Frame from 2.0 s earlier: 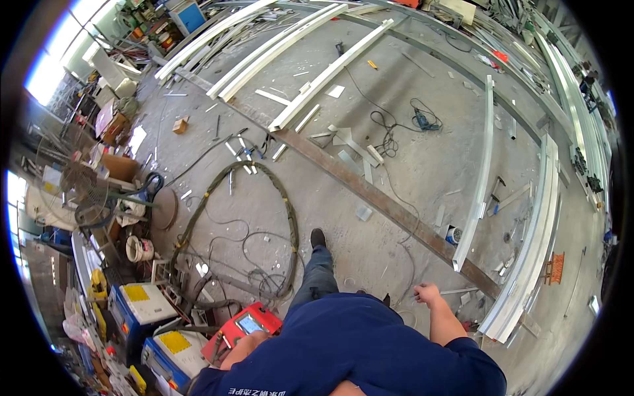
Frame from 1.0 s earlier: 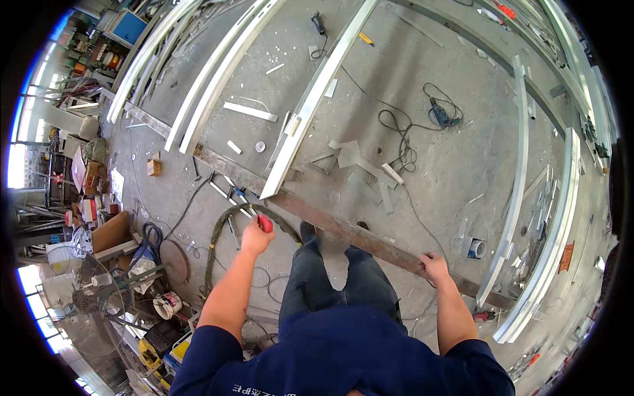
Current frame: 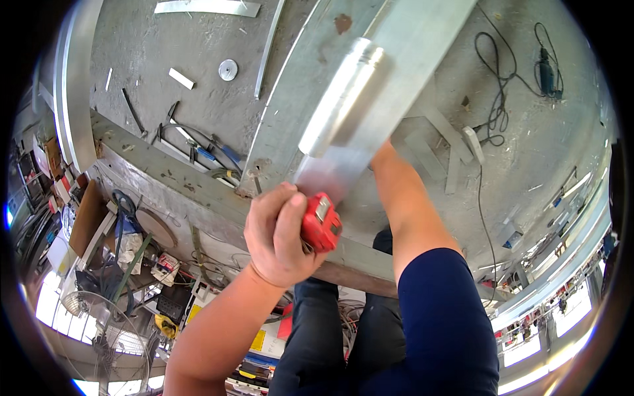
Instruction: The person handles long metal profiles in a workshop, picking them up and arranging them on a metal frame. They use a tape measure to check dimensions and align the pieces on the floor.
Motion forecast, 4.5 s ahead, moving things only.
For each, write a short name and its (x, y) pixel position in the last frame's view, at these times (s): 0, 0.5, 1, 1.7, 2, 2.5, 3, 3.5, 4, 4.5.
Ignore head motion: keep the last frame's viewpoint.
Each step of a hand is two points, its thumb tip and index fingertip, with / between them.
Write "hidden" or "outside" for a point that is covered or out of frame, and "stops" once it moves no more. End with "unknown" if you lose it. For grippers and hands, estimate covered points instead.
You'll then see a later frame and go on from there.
red tape measure: (321, 223) (320, 213) (299, 182) (371, 312) (411, 347) hidden hidden hidden hidden hidden
metal triangle square: hidden (366, 174) (470, 307) (406, 352) (391, 359) (384, 371) (427, 359) (459, 353) (467, 345) (471, 343)
left hand: (324, 218)/(298, 193) (325, 210)/(299, 186) (311, 185)/(278, 154) (361, 324)/(376, 298) (395, 358)/(403, 343) (458, 320)/(458, 323) (509, 307)/(510, 302) (503, 331)/(501, 332) (487, 335)/(483, 333) (507, 324)/(506, 319)
right hand: (364, 136)/(359, 125) (381, 175)/(376, 162) (465, 329)/(467, 320) (340, 364)/(337, 365) (383, 362)/(382, 360) (378, 375)/(374, 374) (421, 364)/(418, 363) (460, 352)/(457, 352) (469, 344)/(466, 344) (474, 342)/(471, 341)

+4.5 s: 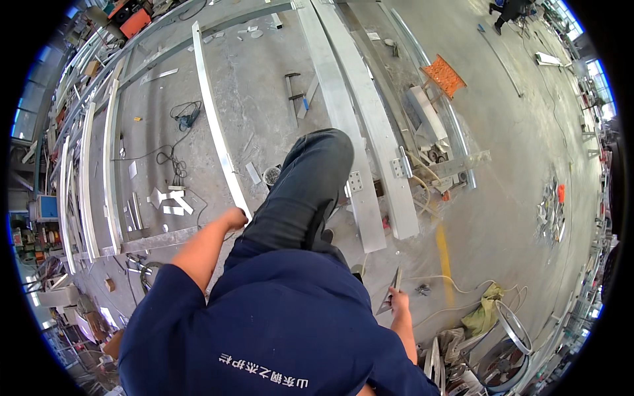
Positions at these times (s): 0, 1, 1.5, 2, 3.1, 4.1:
metal triangle square: (390, 292) (400, 155) (334, 33) outside outside hidden
left hand: (245, 221)/(243, 220) (208, 117)/(206, 122) (198, 57)/(199, 62) (183, 56)/(182, 58) outside outside
right hand: (389, 287)/(389, 291) (388, 165)/(392, 174) (379, 66)/(381, 70) outside outside outside

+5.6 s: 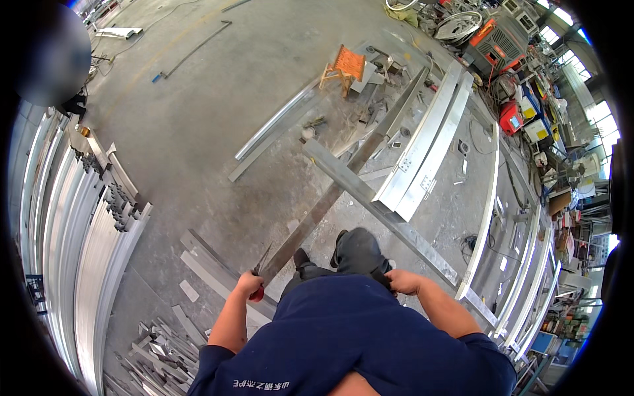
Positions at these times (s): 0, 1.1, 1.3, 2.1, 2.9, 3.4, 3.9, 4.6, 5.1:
red tape measure: (258, 294) (272, 338) (267, 333) (267, 329) (271, 301) (316, 230) (354, 197) (392, 259) (391, 185)
metal triangle square: (261, 263) (272, 308) (264, 311) (268, 302) (287, 274) (345, 239) (361, 229) (403, 277) (421, 197)
left hand: (262, 280)/(258, 279) (273, 324)/(268, 323) (269, 320)/(264, 319) (269, 316)/(265, 313) (285, 284)/(278, 284) (335, 236)/(329, 232) (359, 216)/(357, 215) (405, 273)/(399, 274) (402, 200)/(409, 198)
right hand: (383, 290)/(378, 291) (327, 222)/(342, 217) (327, 213)/(333, 218) (324, 239)/(328, 235) (363, 279)/(364, 278) (355, 296)/(353, 296) (309, 302)/(305, 299) (336, 296)/(336, 297) (338, 294)/(339, 295)

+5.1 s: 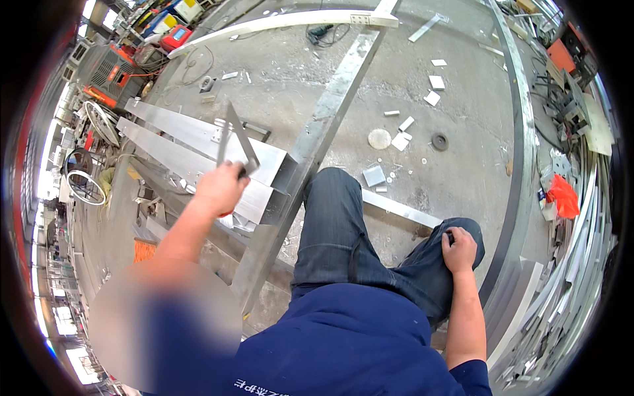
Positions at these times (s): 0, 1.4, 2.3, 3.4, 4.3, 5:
red tape measure: (226, 211) (239, 175) stops
metal triangle square: (236, 144) (246, 182) stops
left hand: (245, 182)/(241, 168) (344, 252)/(326, 243) (364, 263)/(367, 255) (423, 206)/(409, 215) (415, 165)/(407, 159) (419, 210)/(399, 213)
right hand: (446, 235)/(449, 233) (462, 311)/(466, 309) (439, 324)/(444, 321) (423, 259)/(439, 250) (405, 279)/(414, 271) (399, 279)/(411, 271)

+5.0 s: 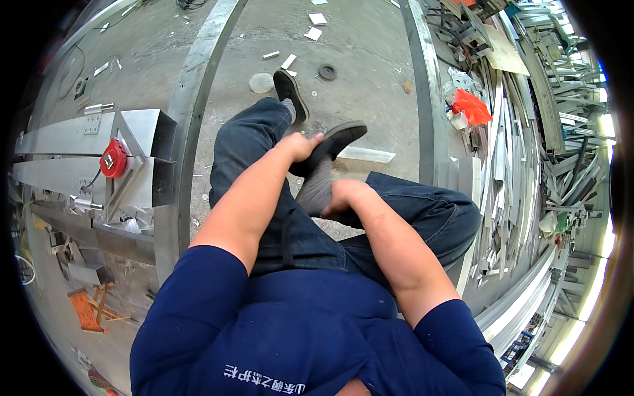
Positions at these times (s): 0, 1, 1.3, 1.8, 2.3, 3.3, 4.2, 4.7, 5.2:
short rectangular metal tube: (459, 233) (459, 233) (459, 233) (459, 233) (459, 233) (498, 164) (319, 94) (324, 98) (313, 91)
left hand: (324, 136)/(302, 148) (273, 134)/(262, 115) (280, 125)/(273, 107) (290, 119)/(284, 100) (292, 122)/(285, 104) (319, 163)/(318, 135) (288, 94)/(297, 75) (292, 99)/(293, 77) (271, 92)/(257, 64)
right hand: (328, 215)/(338, 202) (382, 199)/(381, 200) (341, 219)/(348, 207) (324, 224)/(328, 214) (351, 219)/(348, 216) (489, 245)/(517, 219) (347, 102)/(341, 79) (344, 108)/(342, 86) (349, 111)/(347, 87)

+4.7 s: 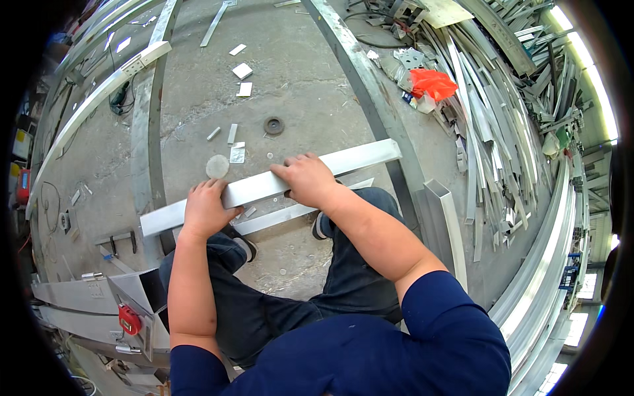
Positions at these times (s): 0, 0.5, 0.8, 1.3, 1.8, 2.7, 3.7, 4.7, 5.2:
short rectangular metal tube: (269, 184) (255, 187) (258, 178) stops
large square metal tube with hinge: (87, 327) (87, 327) (87, 327) (87, 327) (94, 336) (105, 342) (110, 341) (100, 338) (110, 349)
left hand: (237, 211)/(227, 187) (211, 229)/(184, 210) (206, 353)/(183, 360) (220, 352)/(194, 358) (179, 306)/(172, 299) (196, 326)/(191, 321) (245, 375)/(220, 383) (188, 319)/(186, 315) (210, 326)/(206, 326)
right hand: (290, 191)/(278, 171) (297, 190)/(284, 165) (297, 187)/(286, 165) (297, 185)/(286, 160) (294, 187)/(287, 163) (293, 188)/(282, 160) stops

